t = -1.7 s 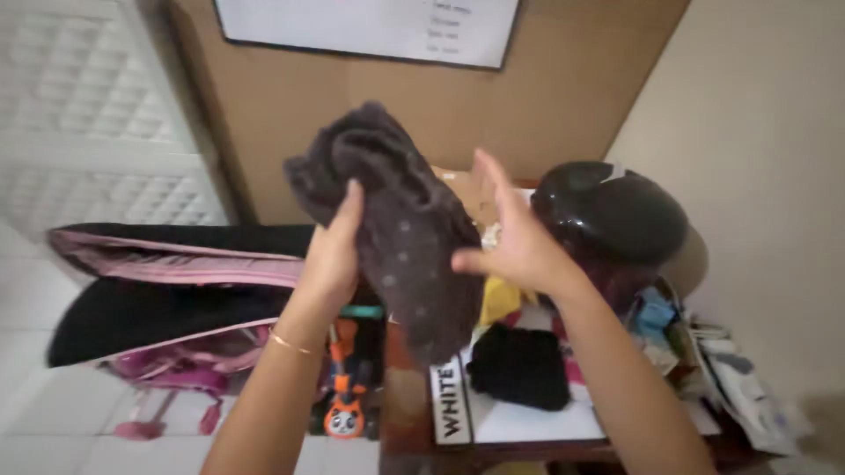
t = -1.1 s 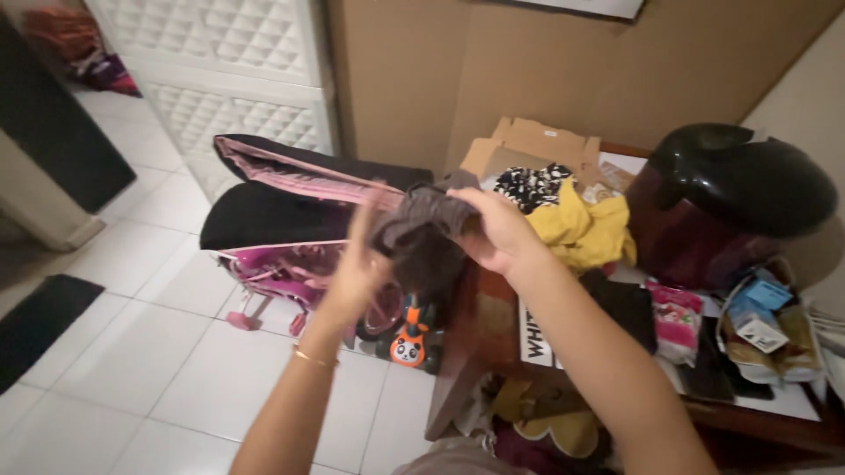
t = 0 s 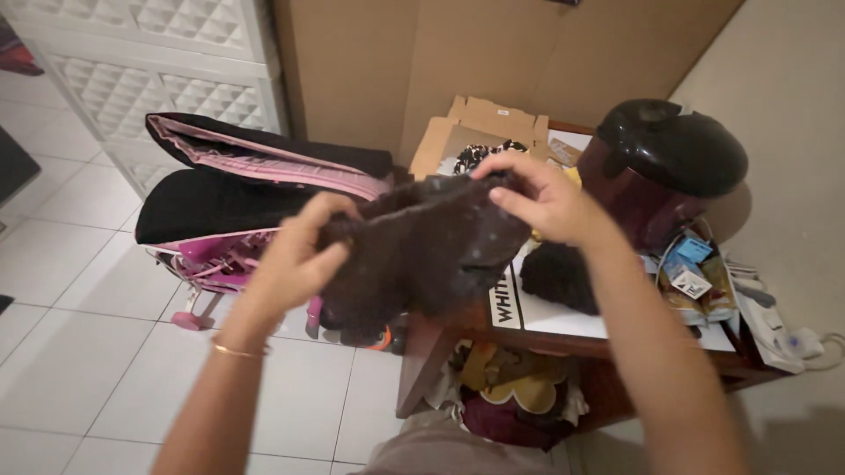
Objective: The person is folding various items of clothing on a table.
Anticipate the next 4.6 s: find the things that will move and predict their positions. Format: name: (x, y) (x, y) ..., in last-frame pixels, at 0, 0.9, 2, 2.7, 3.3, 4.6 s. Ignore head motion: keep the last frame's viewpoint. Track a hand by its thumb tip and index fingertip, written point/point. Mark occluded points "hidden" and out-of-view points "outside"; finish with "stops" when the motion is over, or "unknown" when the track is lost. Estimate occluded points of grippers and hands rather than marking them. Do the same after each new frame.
dark gray dotted shorts: (422, 251) (425, 240) (519, 267) (504, 279) (544, 224) (567, 248)
mustard yellow shirt: (570, 178) (570, 178) (570, 178) (570, 178) (570, 178) (593, 141)
left hand: (345, 242)/(350, 210) (407, 174)/(379, 162) (486, 286)/(498, 264) (483, 262)/(472, 258) (515, 222)/(497, 212) (584, 174)/(545, 140)
right hand: (495, 199)/(481, 179) (464, 174)/(476, 173) (562, 293)/(529, 273) (522, 284)/(546, 286) (569, 236)/(567, 225) (577, 243)/(594, 217)

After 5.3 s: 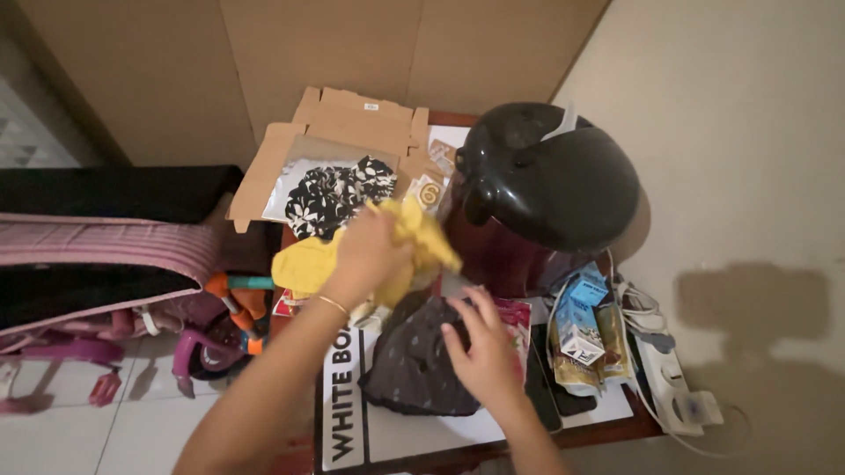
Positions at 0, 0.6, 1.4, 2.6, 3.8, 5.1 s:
mustard yellow shirt: (376, 251) (320, 122) (221, 87) (383, 205) stops
black and white floral shorts: (337, 195) (337, 195) (374, 127) (248, 362) outside outside
left hand: (410, 246)/(388, 227) (235, 7)/(244, 16) outside (232, 396)/(255, 380) outside outside
right hand: (445, 326)/(454, 298) (440, 262)/(438, 242) (424, 63)/(424, 66) (342, 298)/(273, 263) outside/(237, 444) outside

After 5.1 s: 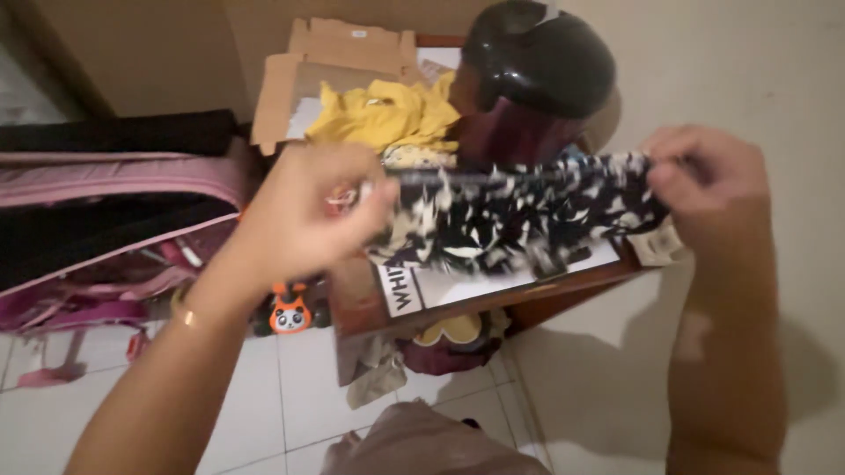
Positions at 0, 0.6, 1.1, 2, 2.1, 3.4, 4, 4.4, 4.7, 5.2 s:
black and white floral shorts: (508, 214) (472, 230) (468, 192) (480, 148) (446, 175) (379, 249) stops
pale yellow lion-print shirt: (416, 157) (416, 157) (416, 157) (416, 157) (416, 157) (392, 165) (417, 111) (343, 93) (249, 176) (101, 369)
left hand: (393, 198)/(373, 204) (439, 272)/(436, 257) (446, 142)/(432, 134) (505, 155)/(479, 94) (467, 163)/(423, 116) (364, 164)/(359, 155) (393, 75)/(373, 19) outside/(235, 2) (101, 142)/(84, 42) outside
right hand: (648, 173)/(651, 173) (560, 271)/(563, 258) (532, 161)/(533, 156) (504, 148)/(497, 107) (445, 182)/(453, 126) (406, 156)/(395, 138) (437, 62)/(423, 59) outside (273, 154)/(218, 13) (237, 179)/(233, 168)

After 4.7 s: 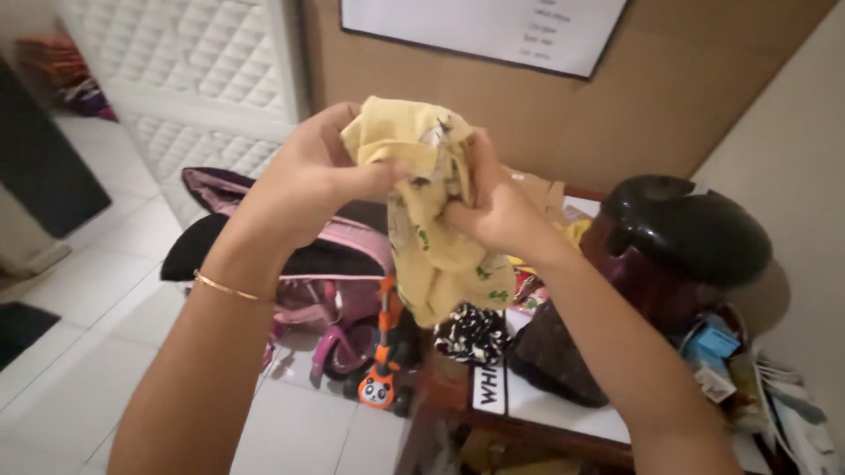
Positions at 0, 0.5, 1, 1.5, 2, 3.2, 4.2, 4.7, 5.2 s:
pale yellow lion-print shirt: (429, 211) (310, 284) (301, 312) (370, 291) (403, 275) (280, 327) (336, 317) (388, 291) (509, 307)
left hand: (400, 159)/(404, 125) (300, 173)/(322, 179) (295, 308)/(230, 234) (305, 346)/(353, 344) (330, 357)/(383, 384) (184, 265)/(272, 241) (296, 385)/(266, 391) (301, 393)/(361, 319) (415, 267)/(432, 258)
right hand: (446, 205)/(453, 128) (421, 212)/(420, 206) (333, 211)/(309, 216) (410, 201)/(367, 213) (440, 209)/(396, 207) (440, 242)/(443, 222) (400, 175)/(397, 187) (496, 184)/(491, 191) (752, 238)/(768, 221)

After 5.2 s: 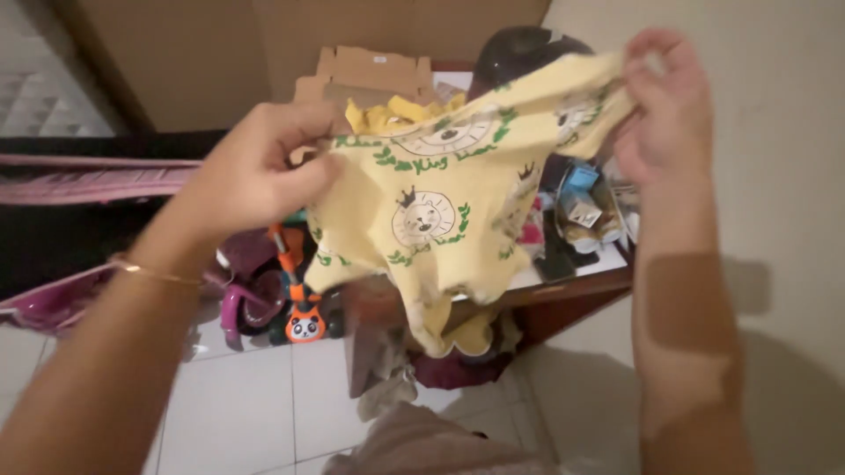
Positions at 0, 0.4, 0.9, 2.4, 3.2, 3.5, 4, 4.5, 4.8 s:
pale yellow lion-print shirt: (442, 191) (444, 211) (451, 199) (433, 80) (492, 66) (486, 91) (459, 202) (455, 199) (448, 206)
left hand: (336, 179)/(349, 164) (387, 159)/(382, 143) (468, 271)/(457, 257) outside outside unknown
right hand: (631, 59)/(644, 38) (497, 134)/(500, 107) (475, 276)/(476, 247) outside outside outside/(711, 3) (573, 248)/(566, 240) (587, 205)/(583, 198) (581, 209)/(579, 192)

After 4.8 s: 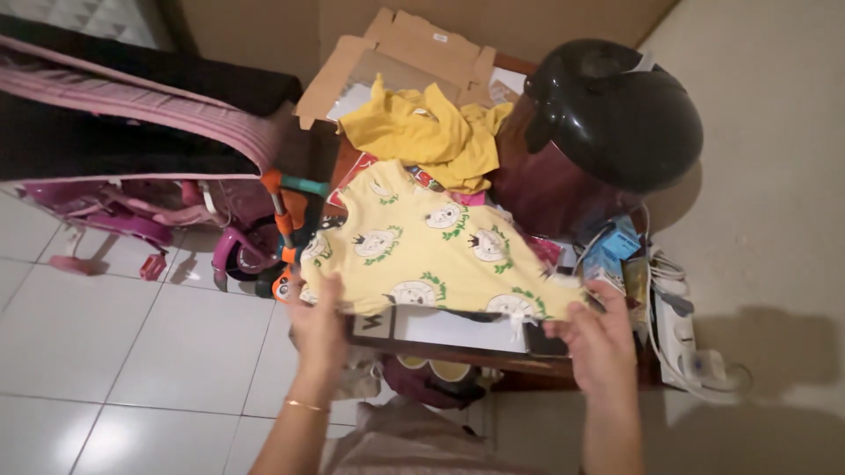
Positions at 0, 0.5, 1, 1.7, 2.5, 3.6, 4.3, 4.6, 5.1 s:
pale yellow lion-print shirt: (422, 251) (427, 246) (436, 225) (425, 228) (429, 219) (429, 225) (372, 213) (353, 219) (365, 215)
left hand: (328, 276)/(311, 262) (305, 275)/(315, 252) (342, 203)/(345, 213) (377, 175)/(382, 163) (381, 176)/(381, 158) (398, 243)/(408, 204) (456, 283)/(432, 222) (435, 283)/(409, 234) (400, 288)/(392, 247)
right hand: (577, 307)/(584, 284) (546, 325)/(539, 314) (559, 261)/(549, 259) (535, 220)/(538, 208) (520, 218)/(515, 197) (507, 279)/(515, 217) (419, 194)/(392, 186) (340, 203)/(327, 197) (403, 223)/(433, 233)

